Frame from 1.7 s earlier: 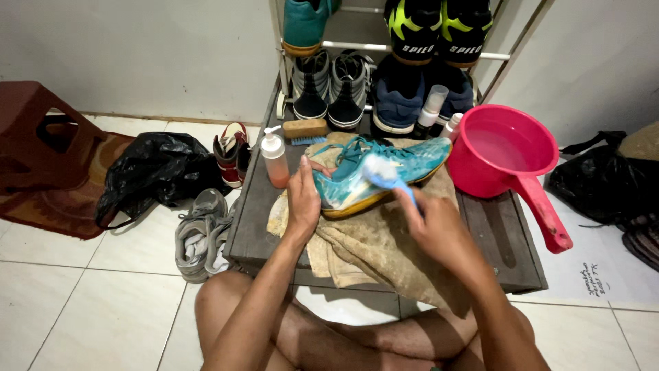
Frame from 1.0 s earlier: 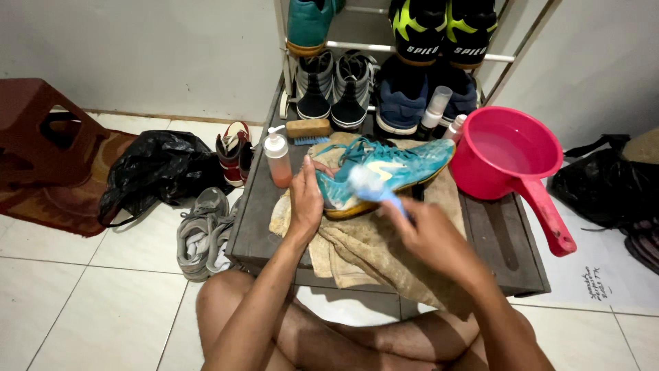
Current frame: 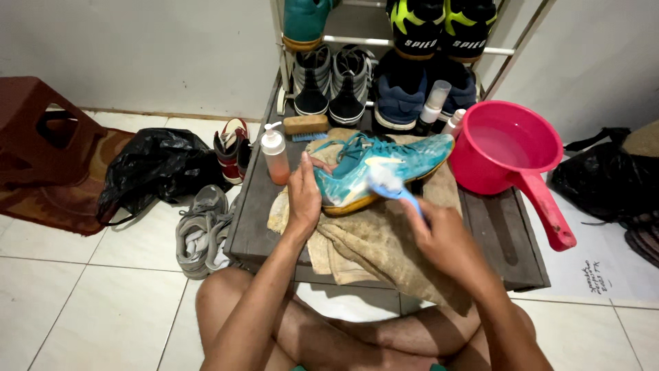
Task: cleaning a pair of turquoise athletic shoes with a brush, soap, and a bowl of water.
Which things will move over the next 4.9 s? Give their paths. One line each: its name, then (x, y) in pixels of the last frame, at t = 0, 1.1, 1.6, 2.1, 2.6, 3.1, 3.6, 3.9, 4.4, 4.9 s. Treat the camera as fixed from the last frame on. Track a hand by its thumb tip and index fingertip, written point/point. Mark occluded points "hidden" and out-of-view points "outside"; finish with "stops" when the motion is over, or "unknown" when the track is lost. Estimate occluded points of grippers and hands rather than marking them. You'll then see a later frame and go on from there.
blue scrub brush with white bristles: (399, 193) (369, 208) (358, 209) (344, 199) (353, 218) (360, 223) (376, 215) (379, 210) (394, 176) (401, 180)
right hand: (407, 203)/(401, 215) (374, 221)/(382, 237) (363, 220)/(374, 238) (344, 208)/(358, 220) (357, 227)/(380, 249) (369, 230)/(382, 250) (382, 230)/(387, 240) (382, 220)/(389, 238) (395, 189)/(395, 201) (404, 193)/(407, 210)

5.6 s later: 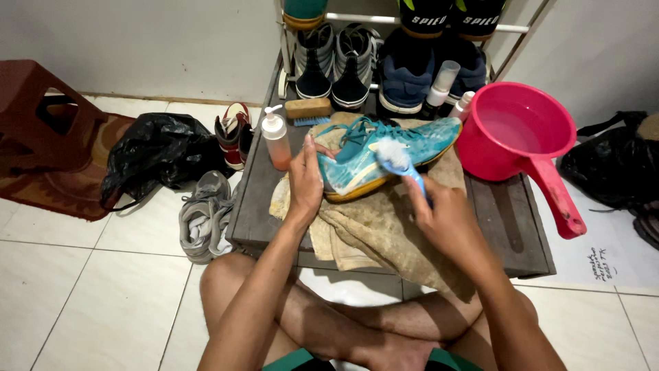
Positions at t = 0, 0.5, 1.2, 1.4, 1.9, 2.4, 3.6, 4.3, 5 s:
blue scrub brush with white bristles: (408, 171) (406, 173) (414, 166) (396, 181) (394, 183) (410, 170) (413, 171) (405, 181) (397, 189)
right hand: (406, 183)/(411, 207) (409, 184)/(412, 208) (414, 177)/(418, 196) (402, 192)/(407, 212) (402, 194)/(404, 220) (410, 179)/(417, 208) (414, 182)/(419, 206) (408, 190)/(403, 212) (403, 199)/(406, 219)

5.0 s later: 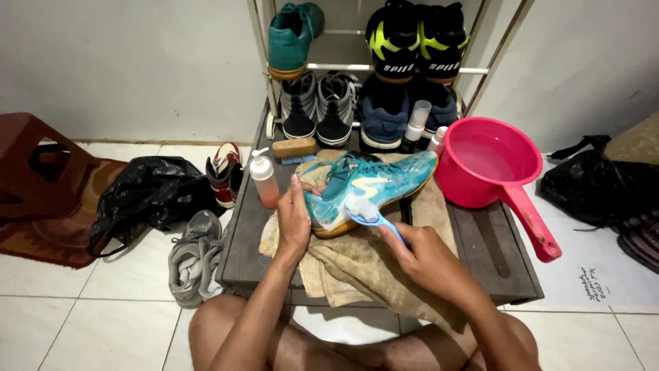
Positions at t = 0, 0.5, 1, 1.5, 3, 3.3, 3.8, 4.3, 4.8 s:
blue scrub brush with white bristles: (380, 221) (389, 201) (386, 205) (386, 207) (384, 216) (382, 197) (377, 195) (365, 218) (334, 213)
right hand: (385, 230)/(391, 250) (391, 216)/(392, 230) (388, 216)/(387, 231) (389, 218)/(391, 237) (390, 225)/(392, 245) (382, 207)/(391, 230) (379, 206)/(387, 225) (366, 231)/(385, 246) (333, 223)/(344, 237)

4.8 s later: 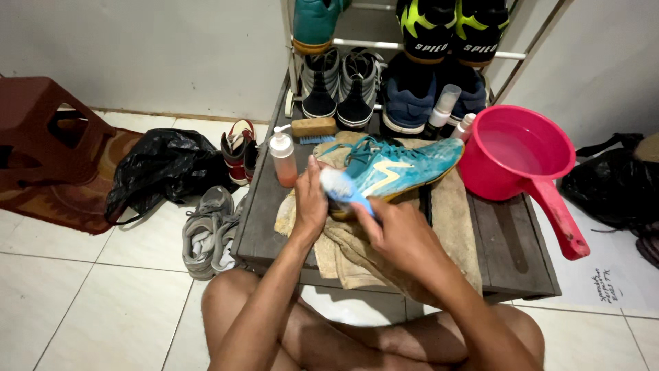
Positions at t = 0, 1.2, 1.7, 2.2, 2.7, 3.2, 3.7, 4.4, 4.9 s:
blue scrub brush with white bristles: (354, 197) (418, 191) (414, 196) (403, 197) (411, 175) (416, 174) (408, 197) (422, 179) (402, 194)
right hand: (353, 207)/(362, 222) (419, 199)/(423, 219) (416, 209)/(416, 224) (409, 207)/(411, 228) (410, 187)/(414, 211) (417, 181)/(422, 209) (414, 205)/(420, 231) (423, 188)/(421, 209) (405, 197)/(409, 225)

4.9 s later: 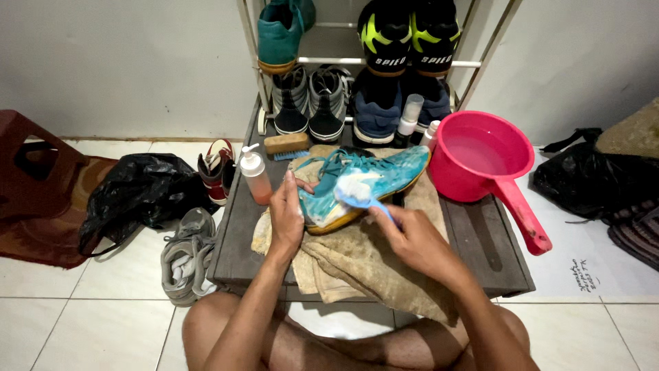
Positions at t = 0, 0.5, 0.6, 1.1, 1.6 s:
blue scrub brush with white bristles: (372, 203) (376, 195) (373, 201) (376, 196) (385, 188)
right hand: (375, 206)/(382, 233) (378, 206)/(381, 228) (373, 208)/(378, 230) (381, 205)/(384, 228) (386, 198)/(388, 219)

